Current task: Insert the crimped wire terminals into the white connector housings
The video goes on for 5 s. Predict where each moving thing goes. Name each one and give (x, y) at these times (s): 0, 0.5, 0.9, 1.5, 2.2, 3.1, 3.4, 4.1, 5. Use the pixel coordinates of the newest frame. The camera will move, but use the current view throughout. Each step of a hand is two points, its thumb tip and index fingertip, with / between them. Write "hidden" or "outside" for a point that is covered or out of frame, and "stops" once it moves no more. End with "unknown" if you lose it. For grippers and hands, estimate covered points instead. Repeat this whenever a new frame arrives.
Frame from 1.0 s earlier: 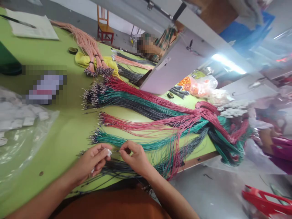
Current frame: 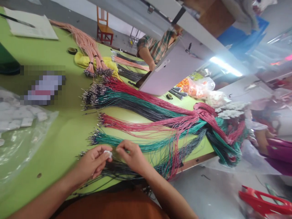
white connector housing: hidden hidden hidden hidden hidden (87, 143) (90, 139) (105, 149) (108, 152)
red crimped wire: hidden (136, 133) (117, 150) (117, 153) (115, 154) hidden hidden hidden hidden
black crimped wire: hidden hidden hidden hidden hidden (125, 165) (138, 195) (120, 152) (116, 154)
left hand: (111, 152)/(111, 151) (111, 150)/(111, 150) (110, 150)/(110, 149) (110, 151)/(110, 150) (114, 153)/(114, 153) (90, 137)/(93, 136) (95, 138)/(96, 133) (108, 148)/(109, 145) (111, 150)/(111, 154)
right hand: (120, 145)/(119, 149) (134, 136)/(131, 138) (120, 149)/(117, 152) (119, 151)/(118, 156) (115, 154)/(113, 158) (128, 164)/(126, 168) (138, 198)/(136, 197) (123, 152)/(119, 154) (117, 154)/(114, 157)

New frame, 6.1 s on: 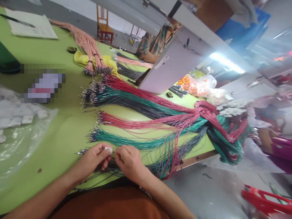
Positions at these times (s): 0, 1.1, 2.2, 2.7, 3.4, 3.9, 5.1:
green crimped wire: hidden (130, 140) (120, 150) (114, 151) hidden hidden hidden
red crimped wire: hidden hidden hidden hidden (130, 127) (117, 146) (117, 147)
left hand: (112, 149)/(112, 152) (112, 149)/(113, 149) (111, 147)/(113, 146) (112, 148)/(116, 148) (111, 146)/(113, 147) (111, 147)/(114, 145) (116, 149)/(119, 147)
right hand: (116, 152)/(115, 157) (131, 141)/(128, 143) (123, 149)/(121, 153) (115, 152)/(114, 156) (131, 129)/(130, 131) (122, 143)/(120, 146) (117, 147)/(117, 154)

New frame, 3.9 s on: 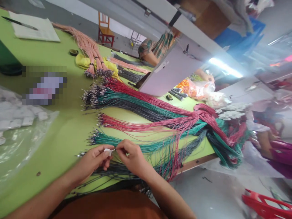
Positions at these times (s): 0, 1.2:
right hand: (122, 146)/(120, 149) (117, 150)/(117, 157)

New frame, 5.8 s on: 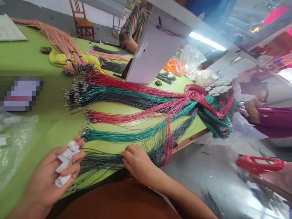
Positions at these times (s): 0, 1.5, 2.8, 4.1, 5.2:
handful of white connector housings: (65, 163) (87, 159) (92, 158) (89, 158) (90, 156)
white connector housing: (73, 146) (98, 144) (102, 148) stops
black crimped wire: (122, 156) (110, 145) hidden hidden hidden
green crimped wire: hidden hidden (117, 132) (114, 145) hidden
left hand: (76, 147)/(81, 140) (100, 141)/(101, 139) (105, 145)/(106, 144) stops
right hand: (124, 157)/(124, 160) (112, 144)/(110, 148) (116, 133)/(116, 136) (117, 143)/(115, 148) (126, 123)/(124, 125)

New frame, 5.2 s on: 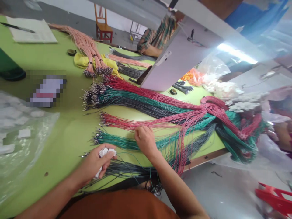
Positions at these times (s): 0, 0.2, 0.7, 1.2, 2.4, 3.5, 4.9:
handful of white connector housings: (100, 162) (100, 162) (99, 163) (99, 163) (94, 163) (96, 169) (99, 169)
white connector housing: hidden hidden hidden hidden (100, 143) (110, 151) (112, 154)
red crimped wire: (136, 130) (125, 146) (123, 152) (123, 152) hidden hidden hidden
black crimped wire: hidden hidden hidden hidden (126, 164) (120, 150) (118, 156)
left hand: (115, 151)/(115, 149) (115, 151)/(115, 149) (114, 151)/(114, 150) (113, 150)/(114, 149) (104, 143)/(106, 139) (111, 150)/(111, 148) (115, 152)/(114, 152)
right hand: (137, 131)/(135, 133) (129, 143)/(126, 146) (126, 151)/(124, 155) (126, 150)/(124, 154) (126, 164)/(127, 169) (121, 154)/(117, 154) (119, 157)/(117, 160)

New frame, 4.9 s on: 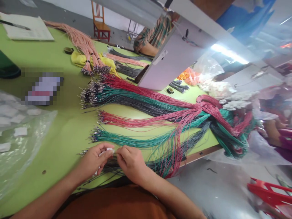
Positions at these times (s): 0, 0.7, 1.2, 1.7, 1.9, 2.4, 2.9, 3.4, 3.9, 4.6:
white connector housing: (110, 151) (111, 155) (111, 153) (110, 151) (110, 151) (111, 152) (110, 150) (111, 152) (110, 151) (116, 153)
green crimped wire: hidden (129, 141) (121, 146) (121, 153) (120, 151) (118, 151) hidden hidden hidden hidden
red crimped wire: hidden hidden hidden hidden hidden hidden (132, 126) (119, 148) (121, 149) (123, 154)
right hand: (118, 153)/(116, 156) (131, 141)/(129, 144) (121, 146)/(119, 149) (123, 151)/(121, 157) (122, 149)/(121, 155) (119, 150)/(117, 155) (132, 130)/(131, 132) (122, 148)/(120, 150) (123, 147)/(120, 151) (128, 152)/(127, 157)

